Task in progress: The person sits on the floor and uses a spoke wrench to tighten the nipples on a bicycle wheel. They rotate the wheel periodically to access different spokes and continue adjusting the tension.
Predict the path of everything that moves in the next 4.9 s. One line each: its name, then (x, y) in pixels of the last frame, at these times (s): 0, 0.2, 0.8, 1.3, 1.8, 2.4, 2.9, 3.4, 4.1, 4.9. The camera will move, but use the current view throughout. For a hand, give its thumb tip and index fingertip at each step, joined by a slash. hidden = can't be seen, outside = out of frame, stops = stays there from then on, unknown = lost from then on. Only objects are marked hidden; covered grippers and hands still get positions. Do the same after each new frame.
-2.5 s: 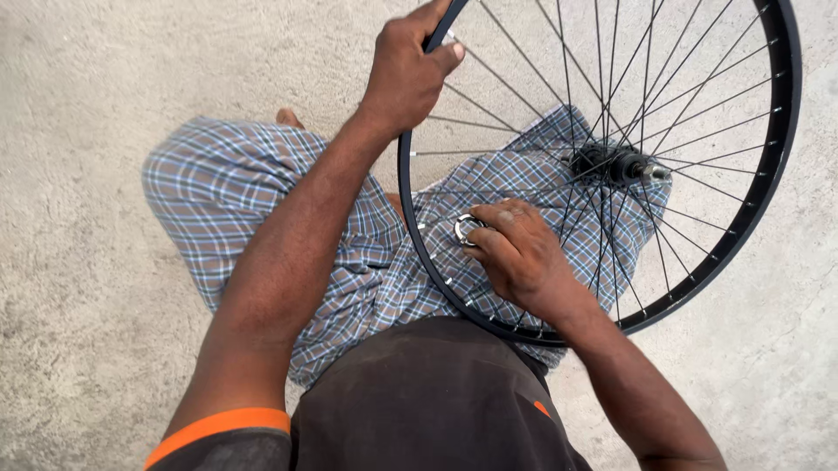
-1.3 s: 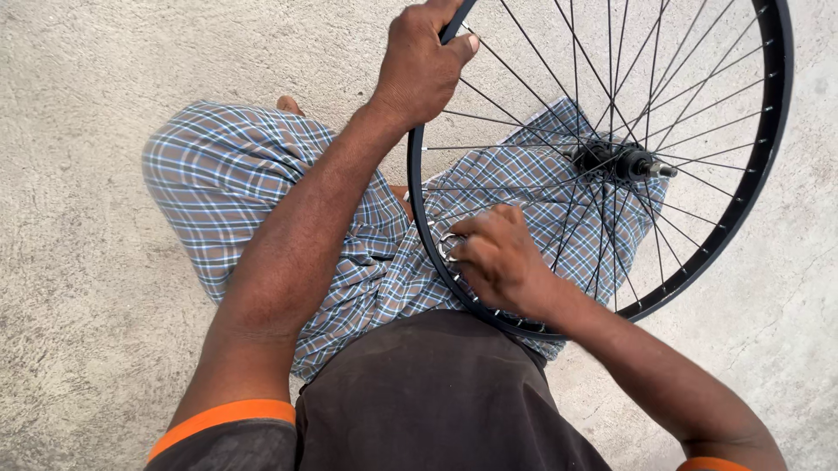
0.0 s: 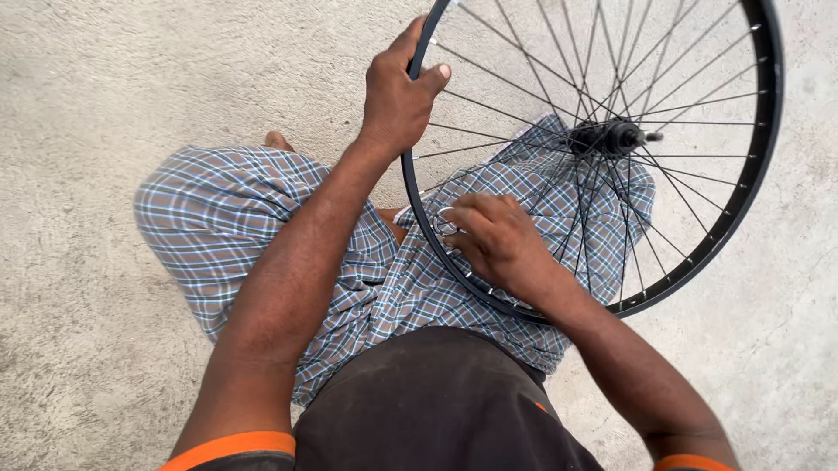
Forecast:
black spoked bicycle wheel: (600, 136) (604, 146) (606, 145) (606, 145) (608, 146) (605, 146) (616, 162) (607, 159) (598, 158) (596, 154)
round silver spoke wrench: (452, 222) (446, 232) (456, 230) (454, 229) (453, 228) (435, 196) (437, 211) (437, 211) (442, 225) (433, 208)
left hand: (449, 68)/(430, 8) (457, 72)/(440, 8) (462, 67)/(446, 9) (461, 68)/(443, 12) (461, 68)/(444, 13) (453, 73)/(439, 15) (453, 92)/(439, 33) (451, 91)/(437, 36) (452, 85)/(436, 32) (446, 69)/(442, 9)
right hand: (453, 237)/(447, 215) (454, 238)/(450, 217) (460, 251)/(462, 229) (460, 252)/(459, 233) (456, 244)/(455, 224) (438, 207)/(434, 191) (447, 239)/(441, 213) (444, 238)/(440, 211) (443, 249)/(449, 235) (436, 224)/(436, 206)

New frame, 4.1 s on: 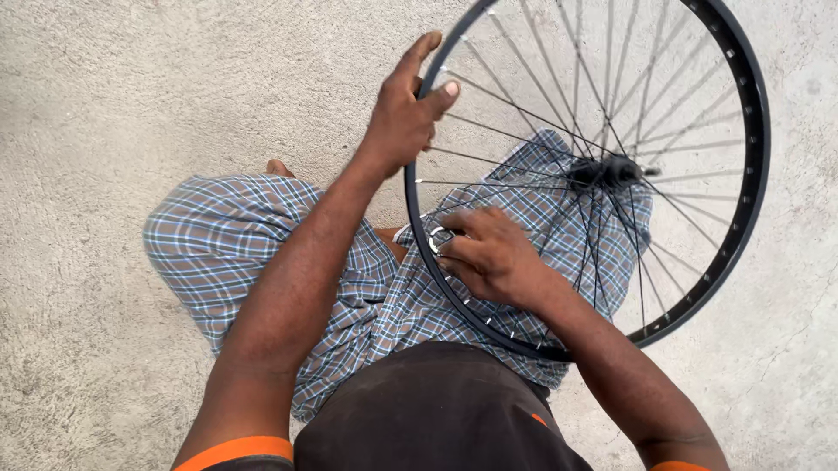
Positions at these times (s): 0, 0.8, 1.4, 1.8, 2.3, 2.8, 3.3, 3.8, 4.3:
round silver spoke wrench: (443, 241) (432, 225) (439, 226) (438, 227) (448, 246) (473, 246) (442, 233) (433, 227) (438, 224)
left hand: (448, 103)/(431, 52) (441, 88)/(434, 31) (449, 92)/(436, 37) (450, 92)/(434, 34) (453, 102)/(440, 41) (465, 106)/(450, 41) (454, 97)/(441, 40) (445, 91)/(435, 37) (450, 89)/(437, 34)
right hand: (444, 265)/(450, 251) (436, 241)/(435, 223) (443, 246)/(445, 221) (449, 251)/(445, 234) (446, 252)/(446, 228) (480, 243)/(475, 232) (446, 247)/(443, 230) (443, 236)/(438, 217) (436, 238)/(433, 205)

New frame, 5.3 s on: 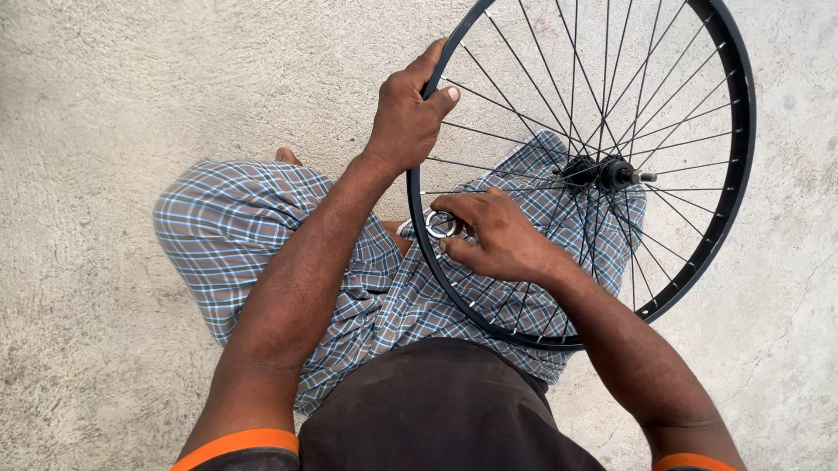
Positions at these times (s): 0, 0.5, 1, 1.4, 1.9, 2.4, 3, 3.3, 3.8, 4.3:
round silver spoke wrench: (441, 224) (439, 218) (472, 231) (438, 248) (441, 252) (469, 277) (432, 244) (436, 249) (428, 250) (426, 247)
left hand: (454, 94)/(443, 39) (451, 88)/(441, 35) (454, 87)/(445, 30) (443, 90)/(436, 35) (446, 94)/(439, 38) (441, 80)/(432, 25) (438, 90)/(429, 38) (443, 92)/(432, 42) (438, 94)/(434, 42) (436, 92)/(431, 42)
right hand: (447, 244)/(440, 209) (446, 219)/(441, 206) (474, 236)/(465, 228) (441, 264)/(435, 249) (448, 266)/(437, 242) (469, 276)/(467, 264) (437, 245)/(430, 235) (441, 250)/(437, 231) (434, 260)/(430, 237) (436, 256)/(434, 237)

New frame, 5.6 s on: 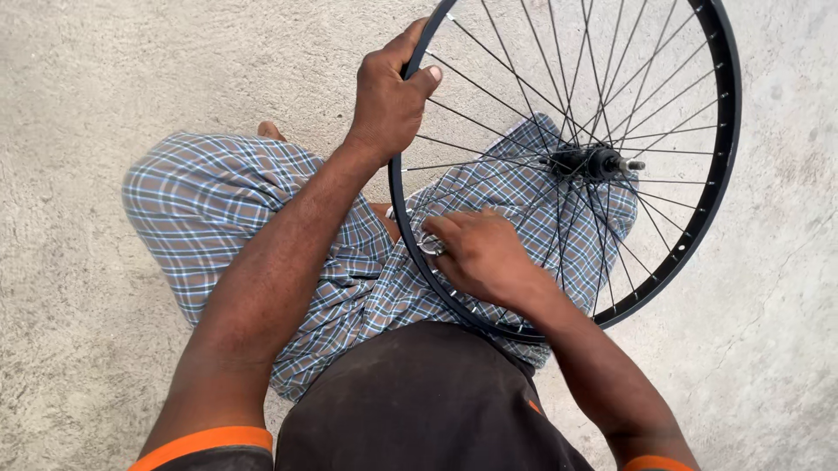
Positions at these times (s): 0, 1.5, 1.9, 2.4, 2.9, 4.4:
round silver spoke wrench: (431, 245) (419, 206) (417, 239) (411, 236) (413, 239) (439, 229)
right hand: (437, 256)/(433, 233) (424, 208)/(419, 196) (428, 241)/(420, 222) (421, 243)/(417, 225) (419, 252)/(415, 231) (438, 238)/(436, 217)

